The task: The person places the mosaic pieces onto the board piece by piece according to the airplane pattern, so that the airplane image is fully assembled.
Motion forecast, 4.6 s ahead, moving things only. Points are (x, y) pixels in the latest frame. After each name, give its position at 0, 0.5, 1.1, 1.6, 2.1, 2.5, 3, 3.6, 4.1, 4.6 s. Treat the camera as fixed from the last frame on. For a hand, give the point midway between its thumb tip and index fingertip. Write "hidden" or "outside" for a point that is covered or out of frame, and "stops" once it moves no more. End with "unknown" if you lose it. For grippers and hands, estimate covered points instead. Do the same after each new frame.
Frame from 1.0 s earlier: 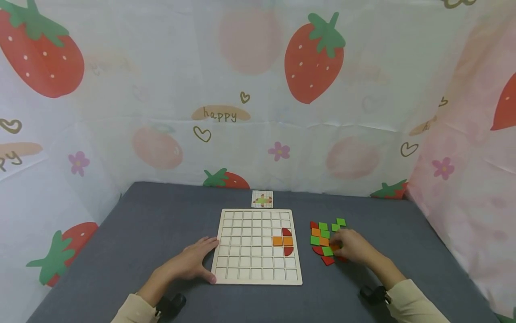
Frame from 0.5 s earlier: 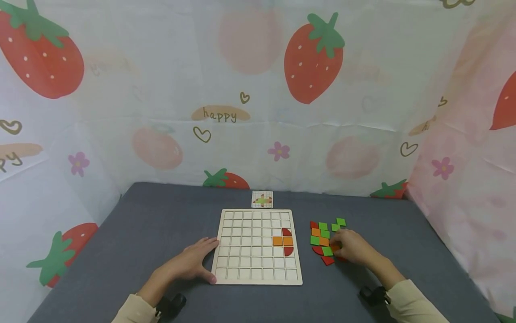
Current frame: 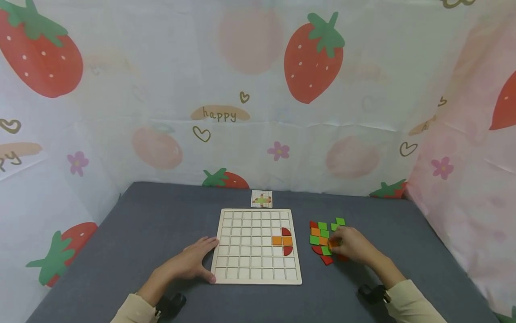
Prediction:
orange square tile: (331, 244) (320, 244) (308, 246) (302, 245) (292, 244) (282, 247) (277, 246) (276, 249) stops
right hand: (321, 242) (311, 240) (300, 241) (294, 241) (285, 240) (275, 243) (271, 244) stops

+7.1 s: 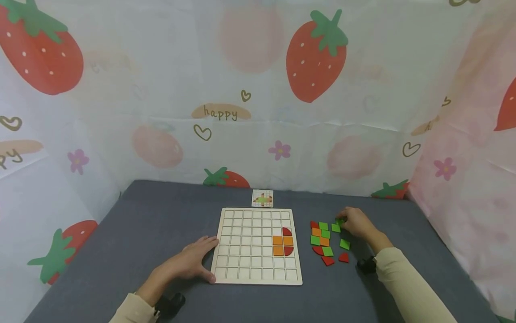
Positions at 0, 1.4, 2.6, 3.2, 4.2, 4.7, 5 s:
green square tile: (341, 222) (338, 219) (289, 230) (272, 237) (267, 239) stops
right hand: (330, 218) (328, 216) (283, 226) (266, 233) (261, 235) (261, 235) (267, 229)

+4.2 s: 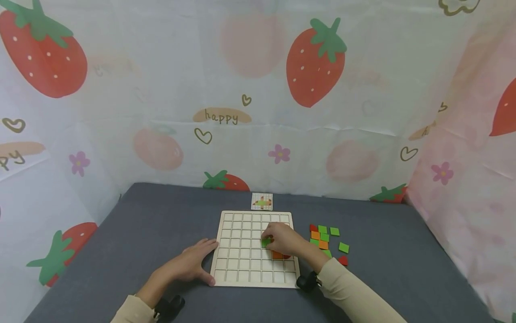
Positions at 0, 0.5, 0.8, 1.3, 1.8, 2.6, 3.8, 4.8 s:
right hand: (260, 238) (260, 238) (266, 232) (293, 221) (315, 221) (323, 227) (322, 228) (318, 228)

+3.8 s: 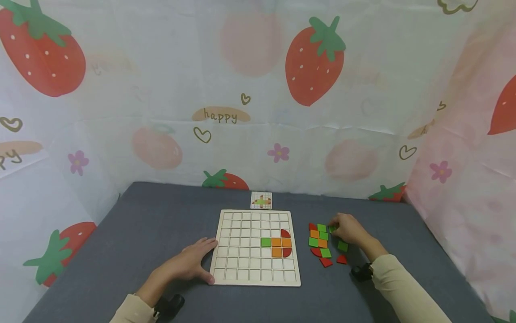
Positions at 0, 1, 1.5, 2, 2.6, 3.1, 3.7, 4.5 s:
green square tile: (332, 229) (327, 230) (313, 232) (301, 235) (289, 239) (275, 244) (267, 249) (265, 251)
right hand: (321, 226) (317, 227) (306, 228) (294, 231) (281, 235) (269, 240) (261, 246) (260, 246)

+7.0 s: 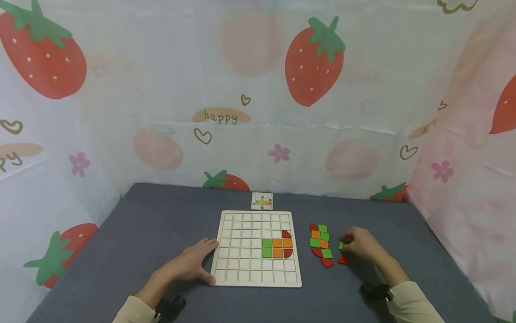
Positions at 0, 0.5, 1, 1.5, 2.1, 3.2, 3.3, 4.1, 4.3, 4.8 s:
green square tile: (342, 246) (342, 246) (342, 245) (342, 245) (342, 246) (296, 234) (290, 234) (261, 238) (257, 239) (254, 241)
right hand: (332, 240) (331, 241) (331, 242) (331, 242) (331, 242) (289, 230) (284, 230) (256, 233) (252, 235) (250, 237)

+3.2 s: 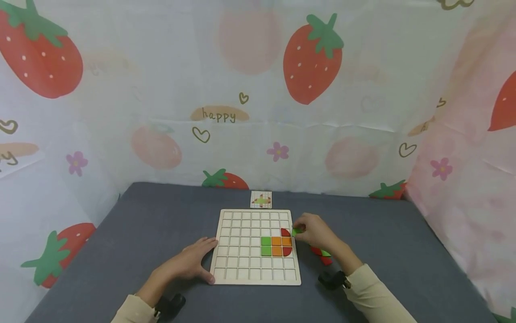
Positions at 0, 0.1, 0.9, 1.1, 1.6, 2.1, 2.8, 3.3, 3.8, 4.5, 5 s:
green square tile: (295, 232) (289, 233) (260, 237) (256, 238) stops
right hand: (288, 228) (283, 228) (255, 232) (252, 234) (249, 236) (255, 231) (296, 218) (309, 220) stops

